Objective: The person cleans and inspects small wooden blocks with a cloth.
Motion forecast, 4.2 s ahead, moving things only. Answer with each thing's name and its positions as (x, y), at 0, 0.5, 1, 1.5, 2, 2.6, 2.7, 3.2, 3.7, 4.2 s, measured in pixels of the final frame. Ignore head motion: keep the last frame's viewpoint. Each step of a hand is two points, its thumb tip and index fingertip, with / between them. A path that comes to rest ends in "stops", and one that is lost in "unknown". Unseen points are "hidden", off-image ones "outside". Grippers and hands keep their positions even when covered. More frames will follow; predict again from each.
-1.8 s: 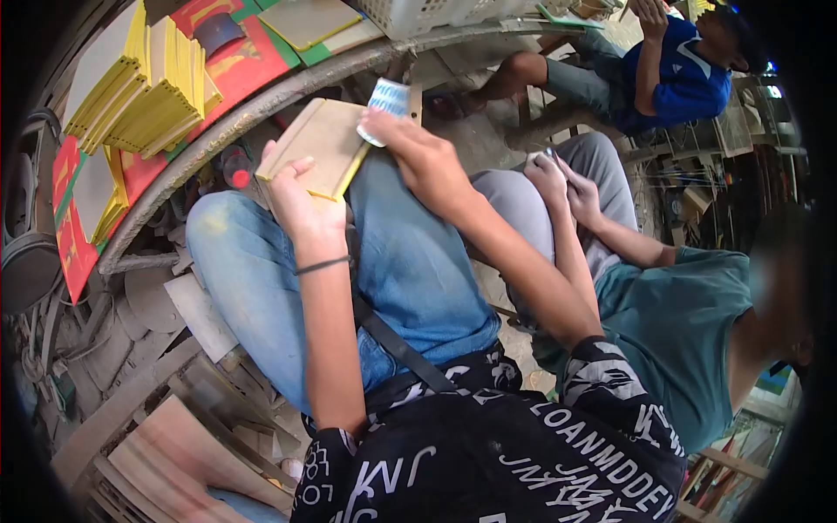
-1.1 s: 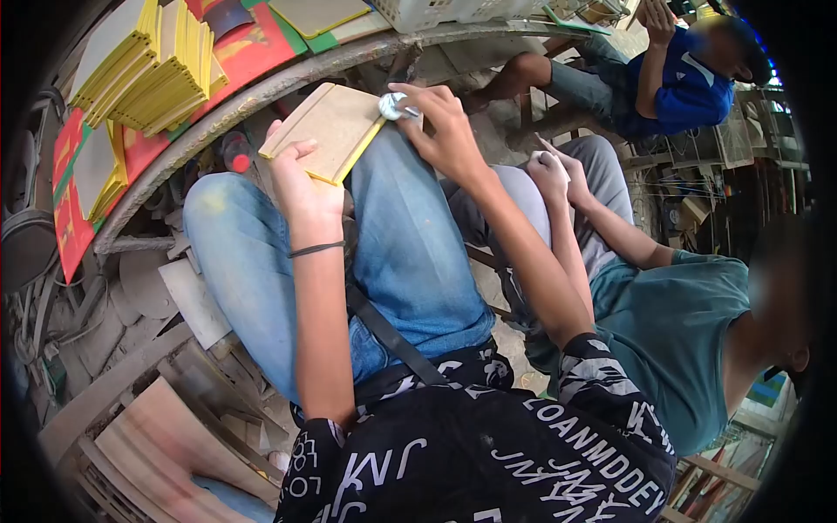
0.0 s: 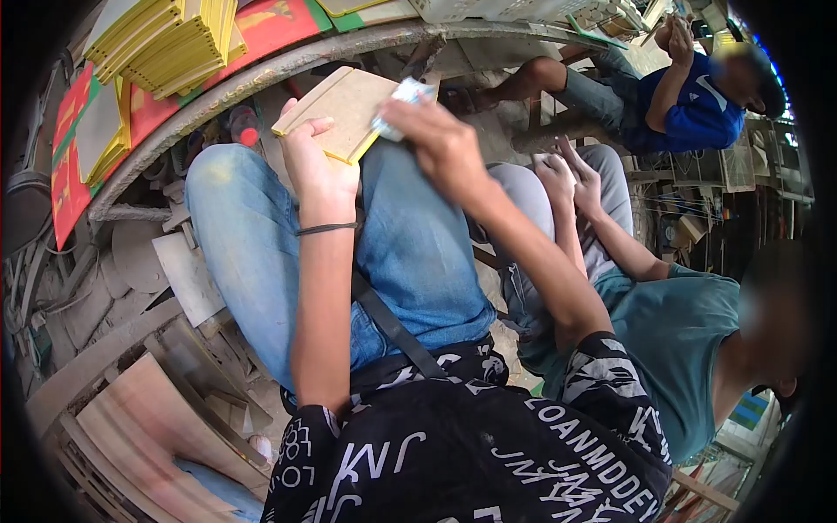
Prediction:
square wooden board with yellow edges: (339, 114) (344, 111) (344, 111) (360, 117) (360, 84) (356, 109) (353, 114) (335, 120) (323, 123) (316, 132)
folded sandpaper with blue-and-white printed back: (402, 109) (376, 139) (394, 119) (445, 101) (419, 127) (453, 115) (455, 111) (417, 126) (412, 116) (370, 150)
left hand: (329, 120)/(295, 95) (331, 119)/(295, 91) (334, 123)/(301, 93) (319, 110)/(319, 93) (275, 97)/(307, 74) (315, 97)/(325, 88) (310, 96)/(324, 88) (278, 112)/(340, 65) (268, 111)/(312, 75) (264, 118)/(298, 93)
right hand: (418, 134)/(388, 110) (401, 168)/(364, 146) (419, 145)/(387, 120) (455, 117)/(441, 92) (429, 152)/(402, 132) (471, 132)/(449, 105) (468, 130)/(448, 101) (436, 141)/(415, 114) (431, 135)/(408, 108) (394, 177)/(358, 159)

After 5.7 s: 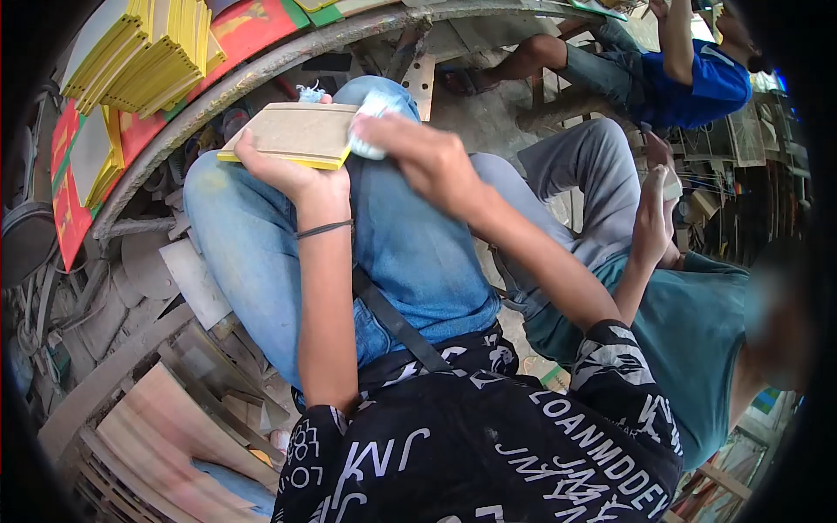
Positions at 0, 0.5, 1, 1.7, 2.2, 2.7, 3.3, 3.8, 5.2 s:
folded sandpaper with blue-and-white printed back: (373, 124) (354, 153) (362, 134) (370, 119) (360, 132) (358, 140) (350, 157) (353, 150) (378, 108)
left hand: (250, 123)/(285, 96) (249, 127)/(282, 103) (244, 128)/(276, 101) (247, 132)/(282, 105) (250, 124)/(284, 99) (245, 125)/(284, 90) (248, 126)/(295, 81) (249, 130)/(294, 84) (252, 130)/(287, 103)
right hand: (397, 148)/(361, 130) (383, 170)/(345, 151) (382, 159)/(346, 141) (387, 143)/(353, 120) (387, 154)/(351, 132) (380, 163)/(343, 148) (374, 185)/(332, 173) (377, 178)/(333, 166) (391, 137)/(356, 116)

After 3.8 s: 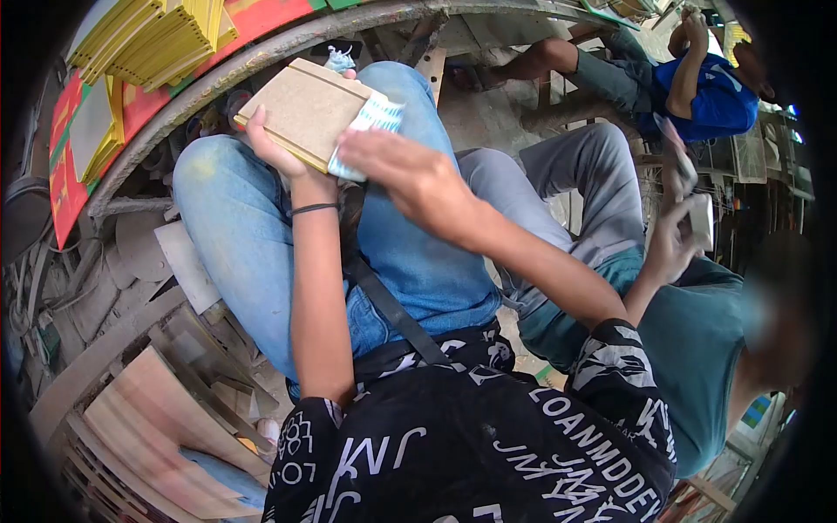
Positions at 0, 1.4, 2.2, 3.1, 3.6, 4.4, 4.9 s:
square wooden board with yellow edges: (309, 114) (306, 119) (321, 102) (339, 93) stops
folded sandpaper with blue-and-white printed back: (366, 135) (394, 95) (443, 85) (440, 113) (418, 84) (412, 77) (400, 69)
left hand: (258, 107)/(308, 65) (261, 108)/(299, 84) (267, 93)/(319, 48) (324, 89)/(322, 69) stops
right hand: (389, 164)/(345, 149) (405, 124)/(371, 100) (454, 91)/(456, 74) (431, 116)/(436, 93) (422, 103)/(411, 82) (423, 95)/(408, 74) (407, 83)/(395, 65)

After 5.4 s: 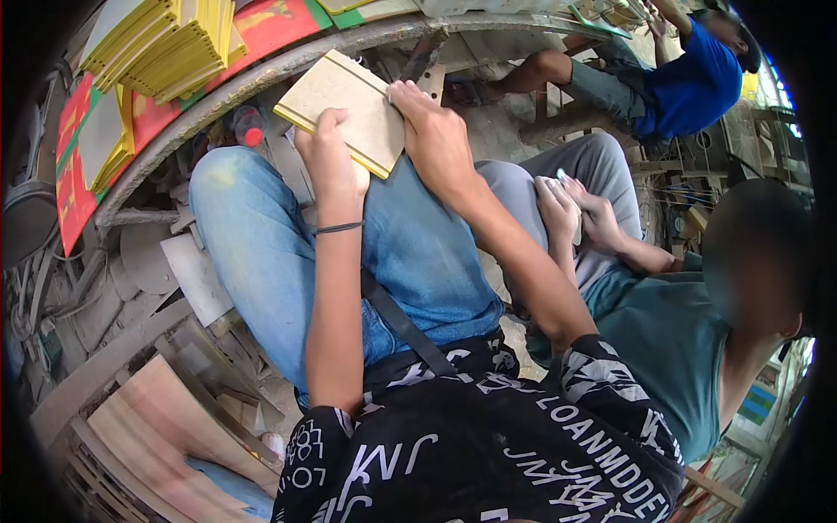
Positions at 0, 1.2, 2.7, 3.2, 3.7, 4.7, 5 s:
square wooden board with yellow edges: (344, 112) (334, 113) (349, 113) (338, 120) (339, 123) (339, 128) (349, 122)
folded sandpaper with blue-and-white printed back: (400, 93) (348, 65) (359, 60) (411, 127) (341, 62) (361, 83) (421, 135)
left hand: (342, 106)/(331, 85) (332, 106)/(329, 88) (340, 106)/(337, 90) (323, 111)/(320, 94) (325, 114)/(324, 96) (321, 118)/(321, 102) (335, 110)/(335, 97)
right hand: (409, 116)/(395, 92) (363, 75)/(349, 63) (377, 73)/(358, 54) (425, 145)/(407, 123) (358, 76)/(337, 59) (384, 103)/(360, 85) (440, 155)/(416, 128)

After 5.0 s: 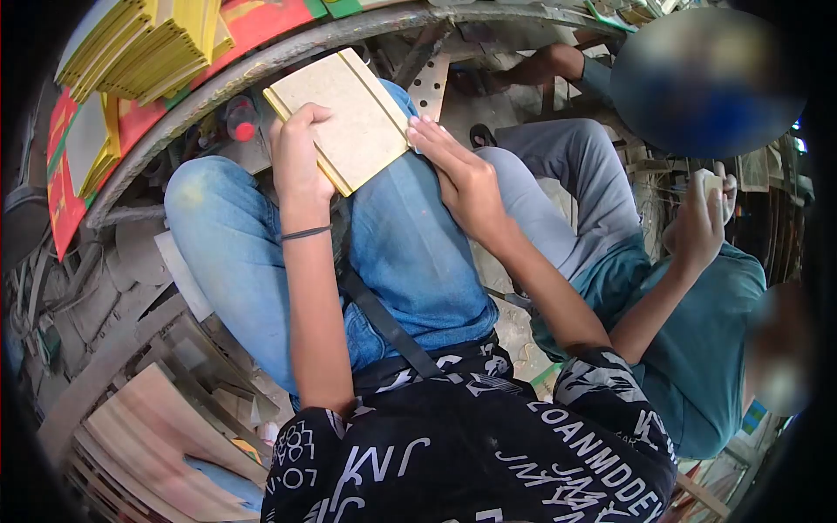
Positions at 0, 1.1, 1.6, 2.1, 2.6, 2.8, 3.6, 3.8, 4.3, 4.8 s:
square wooden board with yellow edges: (340, 122) (337, 118) (335, 119) (336, 122) (340, 118) (341, 118) (350, 118) (340, 124) (305, 168) (312, 170)
folded sandpaper with blue-and-white printed back: (417, 136) (418, 140) (415, 121) (336, 51) (459, 149) (415, 138) (435, 149) (488, 185) (441, 142) (426, 147)
left hand: (324, 109)/(325, 94) (316, 108)/(318, 94) (317, 107)/(313, 89) (315, 107)/(315, 90) (312, 104)/(309, 85) (323, 110)/(319, 93) (330, 111)/(325, 94) (312, 109)/(312, 101) (302, 112)/(377, 90) (317, 117)/(363, 90)
right hand: (438, 158)/(412, 129) (441, 159)/(417, 134) (436, 146)/(415, 123) (350, 53)/(329, 47) (476, 172)/(463, 148) (441, 161)/(422, 138) (458, 172)/(447, 151) (499, 182)/(499, 158) (429, 153)/(415, 141) (389, 184)/(398, 168)

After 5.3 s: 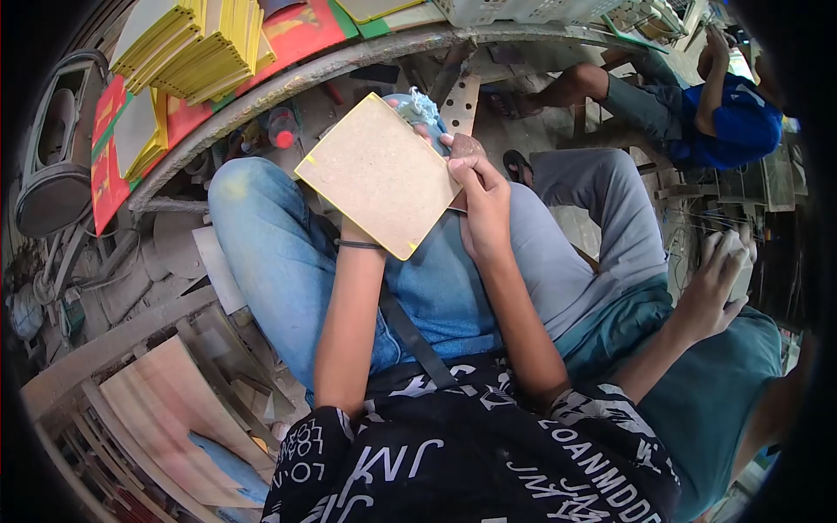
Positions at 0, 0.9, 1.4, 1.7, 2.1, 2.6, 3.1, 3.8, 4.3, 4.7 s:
square wooden board with yellow edges: (378, 175) (421, 158) (429, 174) (425, 198) (381, 205) (370, 211) (357, 193) (361, 185) stops
folded sandpaper with blue-and-white printed back: (466, 157) (485, 194) (496, 212) (506, 215) (457, 189) (423, 193) (406, 181) (420, 158) stops
left hand: (354, 130)/(391, 105) (326, 131)/(409, 93) (335, 149)/(443, 106) (323, 175)/(447, 119) (278, 191)/(377, 124) (288, 196)/(377, 137) (293, 176)/(359, 135) (303, 165)/(368, 128) stops
right hand: (453, 162)/(446, 165) (496, 157)/(475, 145) (501, 194)/(488, 188) (505, 198)/(491, 188) (454, 156)/(437, 154) (412, 148)/(398, 154) (393, 147)/(383, 161) (423, 130)/(403, 132) (413, 136)/(397, 135) (419, 131)/(400, 132)

